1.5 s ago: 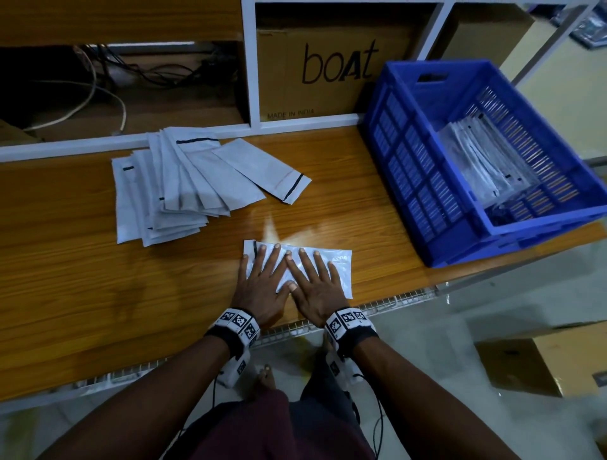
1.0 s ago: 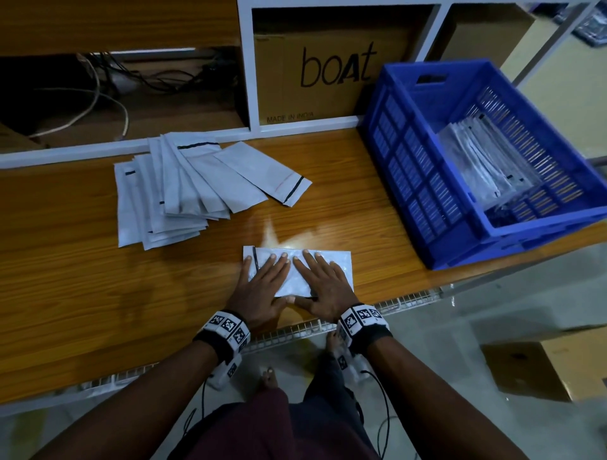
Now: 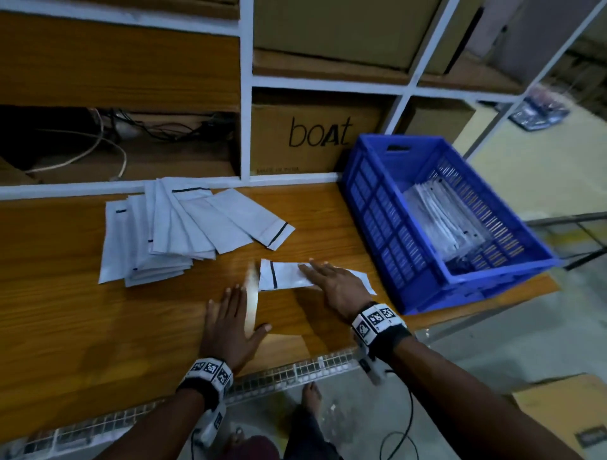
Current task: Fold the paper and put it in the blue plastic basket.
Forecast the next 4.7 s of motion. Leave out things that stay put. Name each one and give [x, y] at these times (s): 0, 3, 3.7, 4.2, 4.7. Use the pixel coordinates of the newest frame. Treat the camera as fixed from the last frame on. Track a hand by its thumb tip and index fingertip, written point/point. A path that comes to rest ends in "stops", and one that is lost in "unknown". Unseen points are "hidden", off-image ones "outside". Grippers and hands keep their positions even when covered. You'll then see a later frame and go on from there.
white paper envelope with black stripe: [313, 277] hidden [424, 221] stops

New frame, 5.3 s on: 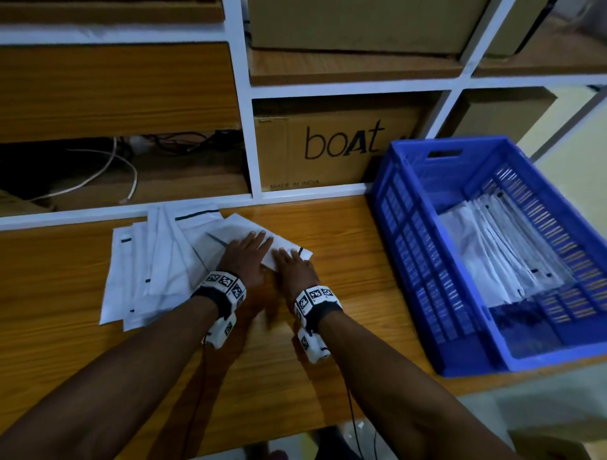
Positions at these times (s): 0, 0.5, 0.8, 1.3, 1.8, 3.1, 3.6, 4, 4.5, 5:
white paper envelope with black stripe: [261, 241] [298, 266] [298, 321] [304, 345] [303, 346] [303, 346] [303, 344] [297, 345] [306, 350] [303, 355]
left hand: [265, 269]/[271, 236] [278, 284]/[291, 251] [287, 347]/[297, 307] [295, 379]/[285, 332] [288, 368]/[283, 334] [294, 369]/[289, 336] [293, 366]/[287, 331] [274, 352]/[278, 317] [286, 398]/[285, 371] [302, 375]/[296, 338]
right hand: [281, 274]/[275, 248] [326, 293]/[311, 263] [331, 354]/[322, 321] [303, 370]/[302, 338] [299, 367]/[294, 336] [301, 366]/[299, 333] [306, 362]/[299, 329] [319, 356]/[310, 317] [321, 400]/[308, 363] [306, 373]/[306, 341]

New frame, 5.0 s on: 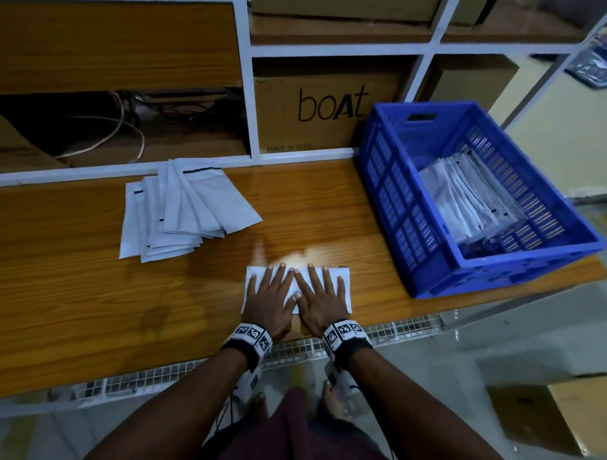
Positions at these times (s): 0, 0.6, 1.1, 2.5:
left hand: [296, 294]/[291, 269] [288, 298]/[284, 272] [290, 298]/[284, 272] [287, 301]/[279, 272]

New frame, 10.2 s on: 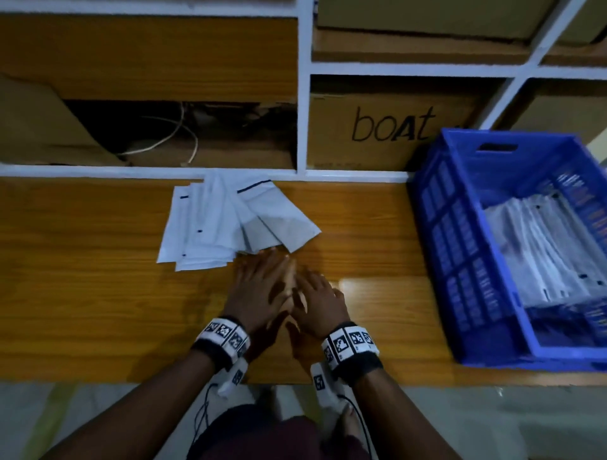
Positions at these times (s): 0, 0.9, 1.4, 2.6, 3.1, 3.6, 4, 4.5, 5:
white paper envelope with black stripe: [279, 214] [276, 213] [301, 258] [328, 320] stops
left hand: [288, 290]/[286, 257] [274, 233]/[280, 205] [295, 269]/[309, 252] [315, 327]/[318, 300] [315, 328]/[319, 299] [319, 326]/[320, 298] [316, 326]/[318, 294] [311, 333]/[313, 301] [315, 336]/[322, 305]
right hand: [291, 308]/[296, 274] [294, 238]/[289, 216] [319, 289]/[323, 254] [324, 331]/[330, 303] [324, 328]/[331, 300] [338, 325]/[347, 301] [321, 327]/[327, 300] [326, 322]/[333, 296] [331, 329]/[338, 301]

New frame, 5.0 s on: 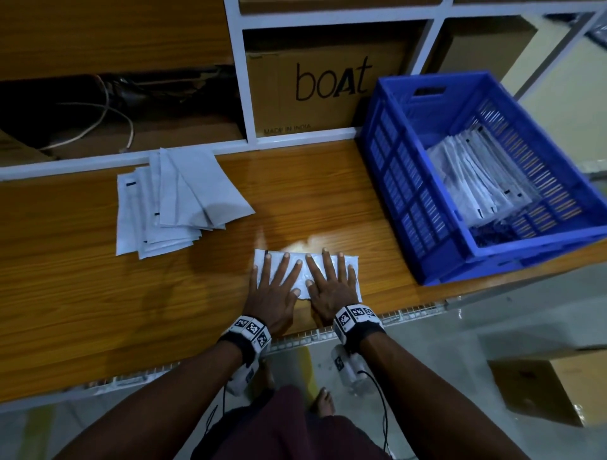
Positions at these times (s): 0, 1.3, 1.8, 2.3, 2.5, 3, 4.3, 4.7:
left hand: [296, 291]/[297, 262] [303, 295]/[302, 270] [307, 285]/[304, 260] [302, 288]/[301, 262] [303, 288]/[302, 263] [305, 289]/[308, 265] [303, 294]/[297, 263] [308, 299]/[309, 273]
right hand: [309, 282]/[311, 256] [313, 305]/[313, 275] [312, 285]/[311, 262] [321, 282]/[323, 261] [323, 286]/[328, 262] [310, 285]/[309, 263] [318, 288]/[321, 264] [314, 292]/[318, 256]

